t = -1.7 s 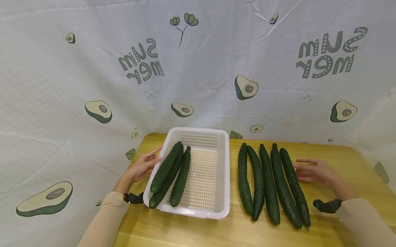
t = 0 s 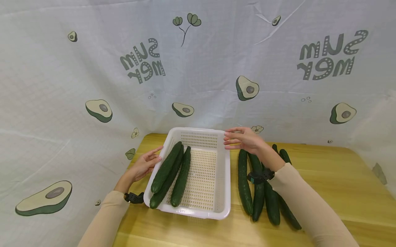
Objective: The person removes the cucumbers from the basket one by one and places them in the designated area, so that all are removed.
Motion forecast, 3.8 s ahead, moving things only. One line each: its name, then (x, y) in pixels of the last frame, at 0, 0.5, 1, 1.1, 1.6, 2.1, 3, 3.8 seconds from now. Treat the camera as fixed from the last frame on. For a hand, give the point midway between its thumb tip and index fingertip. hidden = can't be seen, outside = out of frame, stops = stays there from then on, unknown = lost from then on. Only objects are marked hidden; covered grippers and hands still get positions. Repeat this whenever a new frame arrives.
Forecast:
right hand: (234, 133) (208, 138) (192, 144) (190, 145) (184, 150) (183, 152) (181, 153) (182, 155)

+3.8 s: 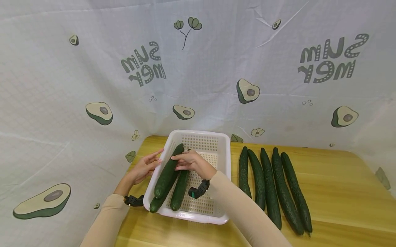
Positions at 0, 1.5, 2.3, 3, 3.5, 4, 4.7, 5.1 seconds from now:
dark green cucumber: (168, 171) (190, 157) (214, 157) (230, 162) (245, 165) (264, 168) (281, 176) (291, 183)
right hand: (182, 157) (203, 139) (227, 137) (242, 141) (258, 146) (277, 149) (291, 156) (300, 160)

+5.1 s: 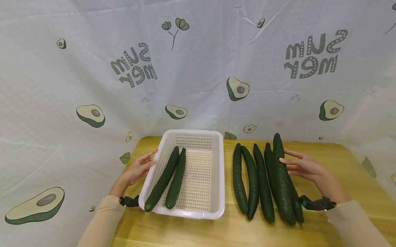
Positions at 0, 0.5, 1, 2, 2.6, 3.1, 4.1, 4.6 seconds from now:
dark green cucumber: (282, 176) (289, 179) (298, 183) (300, 183) (300, 183) (300, 183) (287, 179) (287, 179)
right hand: (289, 154) (298, 158) (306, 163) (305, 164) (306, 167) (305, 167) (307, 165) (310, 149)

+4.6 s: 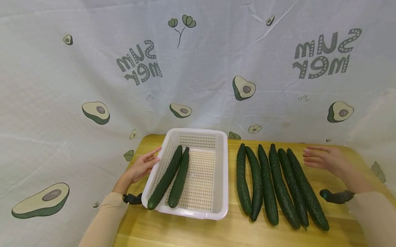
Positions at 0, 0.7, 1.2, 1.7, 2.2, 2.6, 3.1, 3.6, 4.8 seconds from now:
right hand: (317, 152) (275, 133) (239, 131) (216, 136) (200, 146) (194, 154) (193, 161) (192, 164) (189, 166)

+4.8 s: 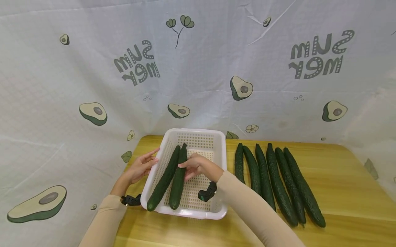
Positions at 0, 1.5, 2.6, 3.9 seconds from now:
dark green cucumber: (179, 176) (212, 161) (252, 162) (297, 171)
right hand: (188, 166) (219, 143) (258, 143) (303, 151)

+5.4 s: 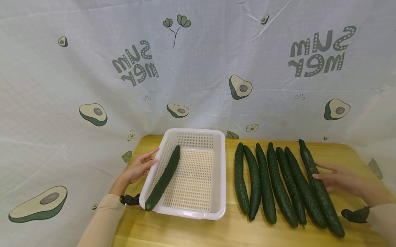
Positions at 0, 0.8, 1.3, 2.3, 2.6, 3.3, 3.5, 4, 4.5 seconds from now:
dark green cucumber: (319, 187) (313, 205) (311, 209) (304, 217) stops

